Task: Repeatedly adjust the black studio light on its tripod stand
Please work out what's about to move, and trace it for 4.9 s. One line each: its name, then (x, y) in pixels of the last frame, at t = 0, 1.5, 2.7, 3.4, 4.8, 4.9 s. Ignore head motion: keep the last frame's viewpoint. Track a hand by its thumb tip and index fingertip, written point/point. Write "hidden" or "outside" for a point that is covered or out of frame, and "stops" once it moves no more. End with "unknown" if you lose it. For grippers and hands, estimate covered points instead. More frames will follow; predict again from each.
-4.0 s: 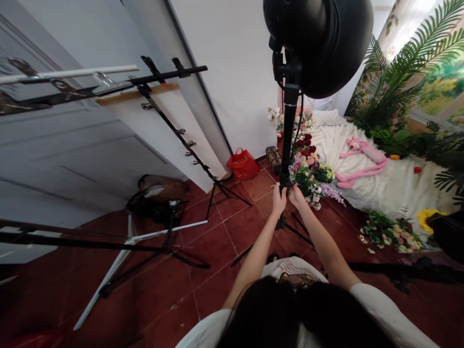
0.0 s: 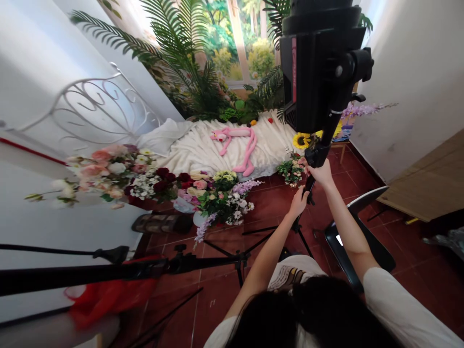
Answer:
black studio light with dome reflector on tripod stand: (29, 281) (29, 281) (29, 281) (29, 281) outside outside
left hand: (307, 191)/(308, 186) (308, 191)/(308, 187) (292, 209)/(296, 206) (193, 271)/(201, 269) (174, 264)/(176, 255) (174, 264)/(177, 255)
right hand: (300, 160)/(303, 165) (314, 199)/(315, 210) (301, 205)/(306, 215) (230, 225)/(244, 227) (175, 247)/(185, 244) (176, 247)/(181, 248)

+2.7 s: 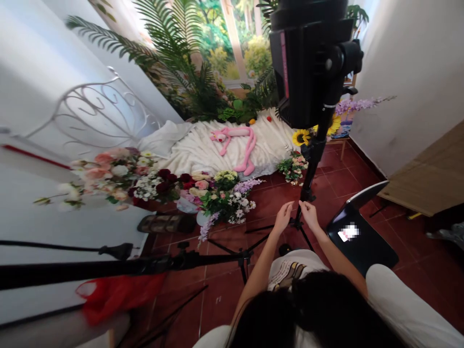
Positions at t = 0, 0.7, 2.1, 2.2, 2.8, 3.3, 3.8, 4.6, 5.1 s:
black studio light with dome reflector on tripod stand: (29, 276) (29, 276) outside outside outside outside hidden hidden hidden
left hand: (292, 205)/(295, 202) (196, 268)/(204, 266) (177, 261)/(179, 253) (177, 261)/(180, 252) (178, 261)/(177, 252) (180, 261)/(172, 254) (182, 261)/(179, 254) stops
right hand: (300, 201)/(306, 211) (231, 222)/(244, 224) (178, 244)/(188, 242) (179, 245)/(183, 245) (172, 271)/(165, 262) (135, 291)/(148, 281) (83, 294)/(120, 277) (177, 245)/(177, 249) (170, 250)/(175, 243)

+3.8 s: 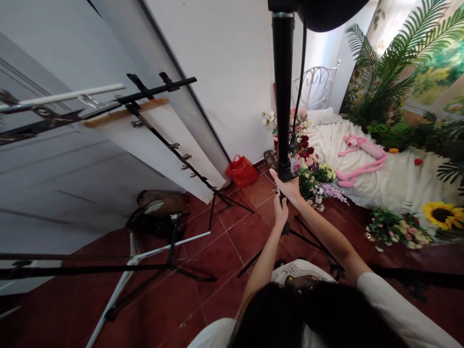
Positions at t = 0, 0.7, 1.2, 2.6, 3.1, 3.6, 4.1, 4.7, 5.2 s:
black studio light with dome reflector on tripod stand: (283, 39) (280, 43) (282, 41) (285, 44) (289, 160) stops
left hand: (283, 197)/(283, 192) (284, 197)/(284, 192) (284, 196)/(284, 191) (285, 197)/(284, 190) (299, 222)/(298, 223) (376, 246)/(376, 248) (425, 273)/(424, 276) stops
right hand: (270, 172)/(275, 178) (292, 188)/(288, 190) (286, 186)/(288, 185) (291, 185)/(288, 190) (318, 220)/(316, 220) (377, 267)/(375, 264) (416, 294)/(411, 293) (411, 285)/(416, 305) outside

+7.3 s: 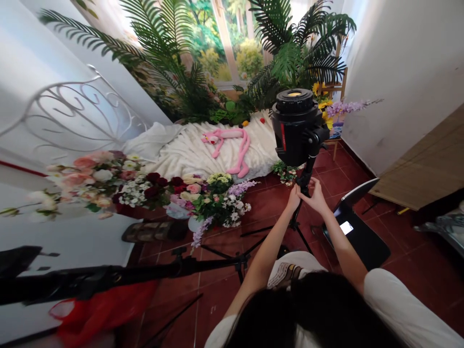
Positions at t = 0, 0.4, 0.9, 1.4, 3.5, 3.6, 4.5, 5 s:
left hand: (300, 183)/(304, 186) (299, 183)/(304, 187) (298, 182)/(303, 188) (299, 183)/(304, 187) (169, 267)/(174, 260) stops
right hand: (300, 195)/(308, 181) (308, 197)/(312, 205) (308, 199)/(314, 208) (305, 196)/(316, 203) (158, 262)/(181, 246) unknown

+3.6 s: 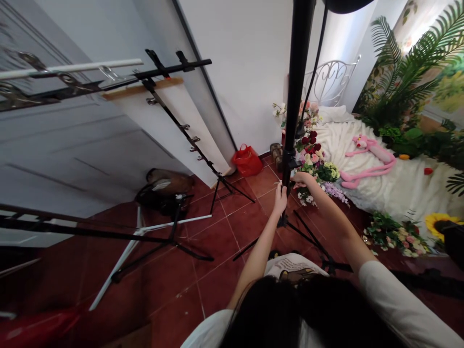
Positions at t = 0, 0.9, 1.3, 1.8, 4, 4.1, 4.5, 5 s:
black studio light with dome reflector on tripod stand: (300, 34) (298, 28) (299, 27) (300, 34) (295, 88) stops

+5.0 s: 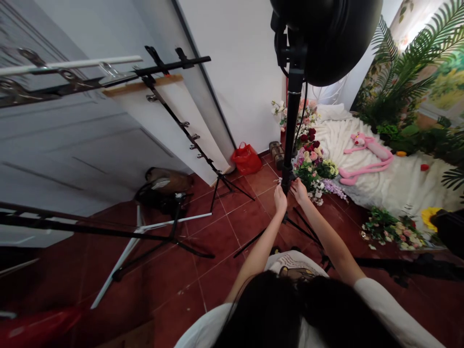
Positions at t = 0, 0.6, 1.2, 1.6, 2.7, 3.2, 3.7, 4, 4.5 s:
black studio light with dome reflector on tripod stand: (295, 81) (305, 146) stops
black LED studio light with red stripe on tripod stand: (451, 230) (451, 230) outside outside outside outside outside outside outside
left hand: (279, 187)/(283, 184) (344, 220)/(343, 225) (406, 265)/(408, 269) (404, 265)/(406, 266) (404, 267)/(408, 263) (406, 267)/(408, 264) (404, 265)/(406, 264) stops
right hand: (296, 178)/(295, 182) (355, 242)/(354, 240) (400, 284)/(394, 282) (402, 278)/(392, 290) (430, 248)/(445, 257) outside (439, 277)/outside (395, 278)/(402, 296) (409, 282)/(391, 291)

